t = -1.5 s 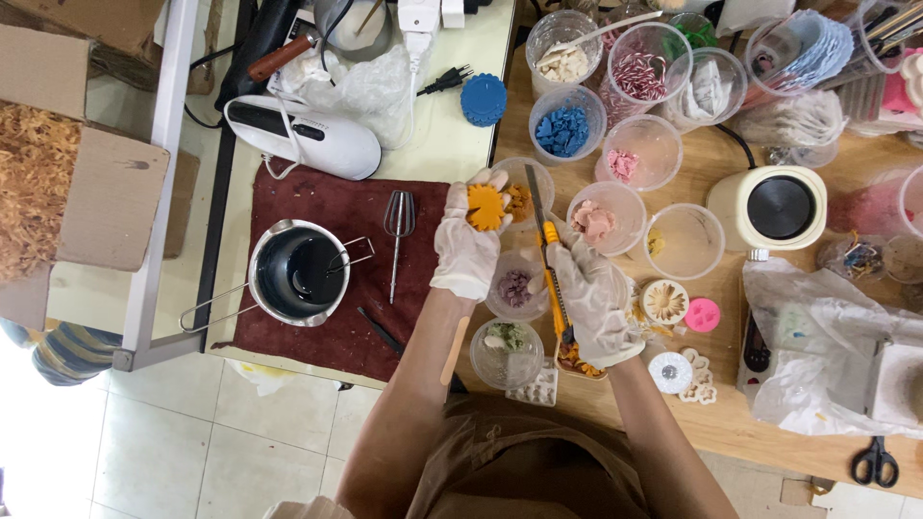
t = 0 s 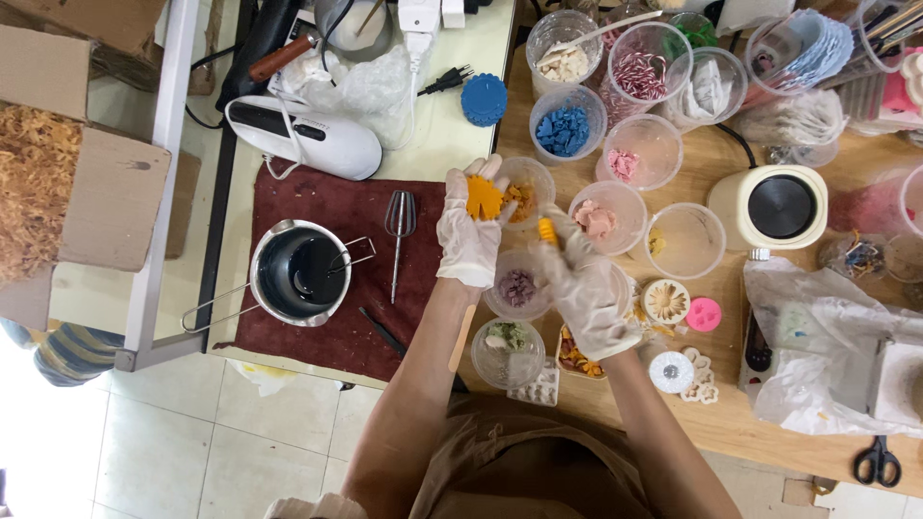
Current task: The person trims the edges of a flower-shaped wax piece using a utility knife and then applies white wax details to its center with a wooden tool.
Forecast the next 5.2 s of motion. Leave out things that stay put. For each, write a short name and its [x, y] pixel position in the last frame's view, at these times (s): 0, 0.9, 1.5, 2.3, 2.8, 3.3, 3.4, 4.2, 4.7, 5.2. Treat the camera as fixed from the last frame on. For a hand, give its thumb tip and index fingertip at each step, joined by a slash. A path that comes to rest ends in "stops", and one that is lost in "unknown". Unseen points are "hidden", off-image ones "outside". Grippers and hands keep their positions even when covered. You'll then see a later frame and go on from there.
yellow utility knife: [548, 234] [513, 250] [516, 249] [512, 254] [516, 254] [514, 252] [516, 250] [517, 249] [520, 243] [550, 251]
right hand: [538, 250]/[535, 216] [512, 274]/[518, 226] [518, 268]/[523, 225] [513, 276]/[517, 226] [515, 276]/[522, 224] [517, 274]/[521, 227] [519, 270]/[525, 223] [518, 265]/[521, 218] [523, 260]/[530, 214] [544, 258]/[549, 226]

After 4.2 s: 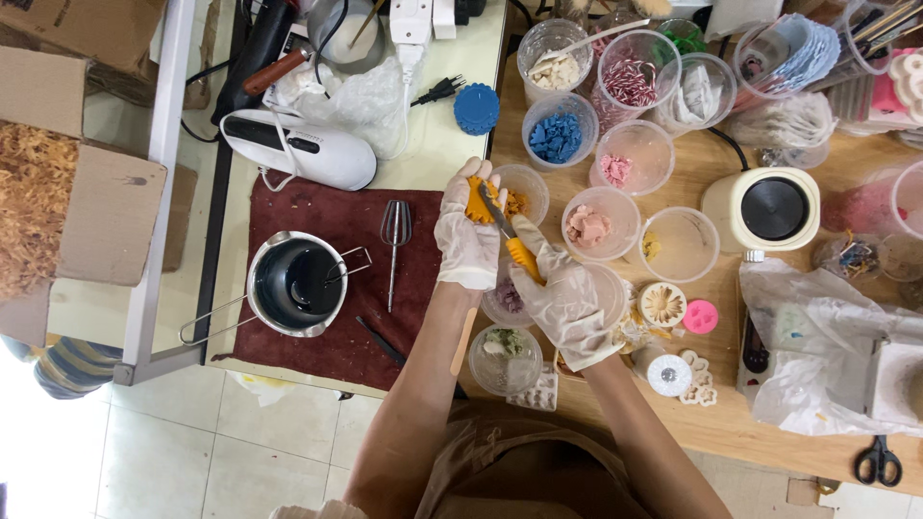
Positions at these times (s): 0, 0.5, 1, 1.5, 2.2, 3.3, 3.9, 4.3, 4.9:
orange flower-shaped wax piece: [480, 200] [482, 200] [483, 201] [494, 201] [487, 175] [501, 206] [499, 229] [520, 266] [514, 336]
yellow utility knife: [516, 251] [520, 245] [549, 252] [539, 252] [559, 267] [580, 276] [644, 314] [738, 371] [733, 385]
left hand: [459, 176]/[472, 163] [463, 184]/[474, 166] [453, 176]/[476, 162] [475, 179]/[484, 165] [513, 175]/[495, 156] [468, 172]/[518, 168] [472, 193]/[514, 191] [500, 230]/[545, 230] [490, 315]/[530, 297]
right hand: [517, 267]/[519, 220] [522, 262]/[528, 216] [542, 259]/[547, 228] [529, 270]/[542, 229] [547, 287]/[565, 244] [579, 269]/[569, 253] [635, 293]/[628, 286] [721, 375]/[740, 362] [664, 247]/[663, 237]

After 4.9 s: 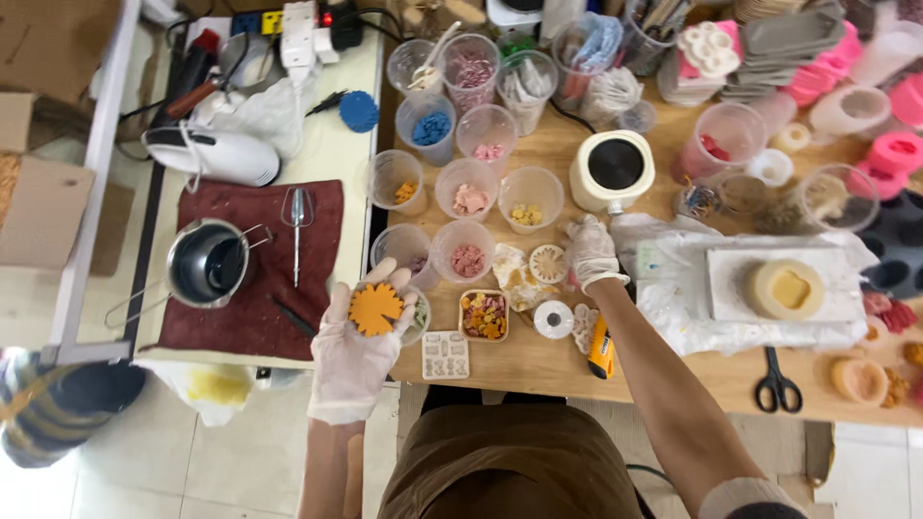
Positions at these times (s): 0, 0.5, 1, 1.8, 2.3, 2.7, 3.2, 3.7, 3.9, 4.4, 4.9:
orange flower-shaped wax piece: [375, 308] [327, 293] [288, 272] [506, 284] outside [857, 476] [871, 344] [891, 349] stops
left hand: [338, 286]/[382, 270] [284, 272]/[334, 250] [245, 250]/[299, 233] [497, 300]/[509, 244] outside/[837, 468] [813, 444]/[811, 424] [801, 287]/[804, 285] [782, 265]/[797, 264] [796, 286]/[813, 282] [917, 383]/[905, 367] outside
right hand: [567, 237]/[565, 228] [585, 207]/[586, 207] [418, 241]/[418, 239] [486, 325]/[494, 242] outside/[835, 484] [889, 495]/[894, 488] [919, 345]/[900, 329] outside outside outside [899, 407]/[889, 391]

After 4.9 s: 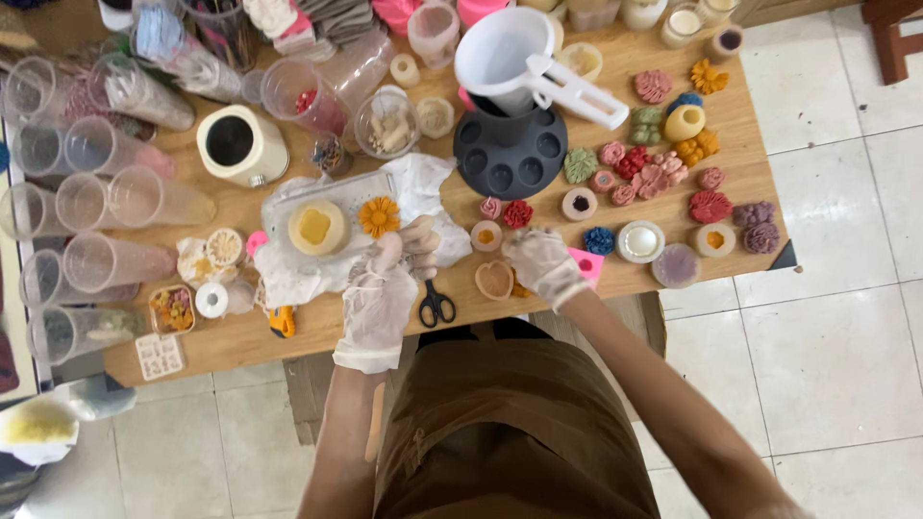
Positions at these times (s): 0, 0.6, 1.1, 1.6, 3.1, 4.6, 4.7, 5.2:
left hand: [388, 236]/[422, 229] [326, 280]/[360, 267] [117, 387]/[156, 358] outside [15, 332]/[32, 327] [283, 226]/[294, 213] [331, 235]/[344, 227] [538, 308]/[551, 258]
right hand: [524, 260]/[521, 249] [507, 250]/[513, 245] [271, 263]/[264, 257] [29, 338]/[24, 335] [72, 330]/[83, 317] [570, 276]/[583, 266] [563, 287]/[599, 265] [570, 286]/[634, 247]

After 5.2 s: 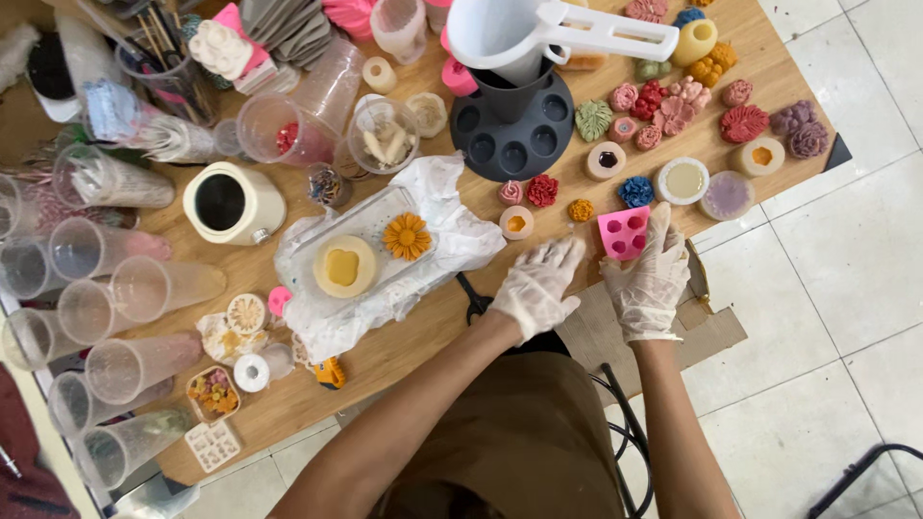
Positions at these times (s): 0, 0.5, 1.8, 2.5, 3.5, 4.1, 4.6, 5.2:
left hand: [579, 296]/[578, 241] [556, 301]/[561, 253] [555, 303]/[559, 250] [562, 277]/[556, 234] [173, 437]/[178, 424] outside outside [26, 252]/[26, 245]
right hand: [605, 263]/[664, 205] [581, 238]/[579, 215] [584, 228]/[587, 226] [601, 249]/[597, 250] [242, 346]/[236, 344] [151, 329]/[154, 332] [98, 343]/[98, 343] [134, 340]/[132, 332]

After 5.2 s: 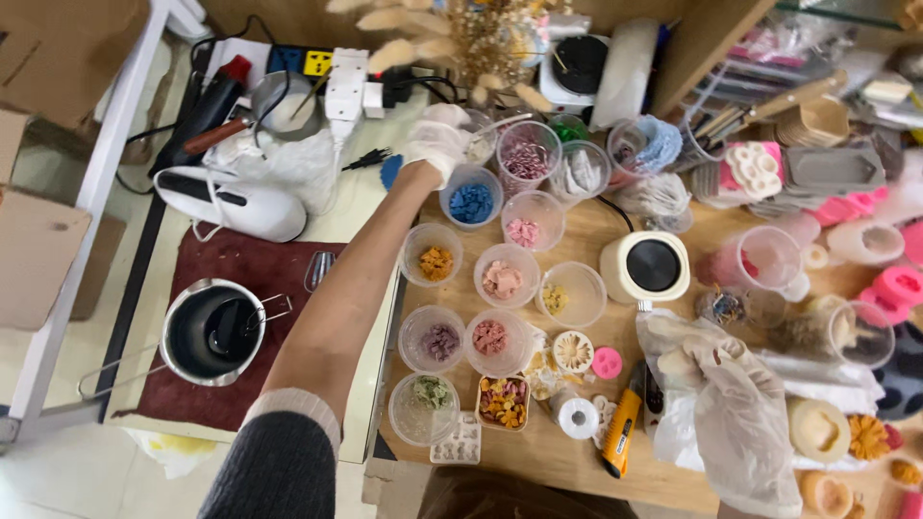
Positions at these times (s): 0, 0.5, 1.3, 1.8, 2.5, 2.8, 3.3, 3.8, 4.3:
round cream mold with yellow wax: [818, 428] [818, 428] [794, 416] outside [909, 500] [901, 501] stops
left hand: [472, 130]/[468, 122] [568, 297]/[570, 304] [772, 480]/[775, 471] [862, 469]/[856, 464] [896, 491]/[886, 492] [683, 409]/[681, 409] [532, 493]/[534, 485] [454, 429]/[459, 418] [448, 388]/[456, 379]
right hand: [713, 356]/[713, 346] [732, 395]/[714, 379] [783, 454]/[871, 390] outside outside [891, 507]/[883, 492] [669, 433]/[660, 413] [527, 363]/[527, 356] [522, 331]/[525, 329]

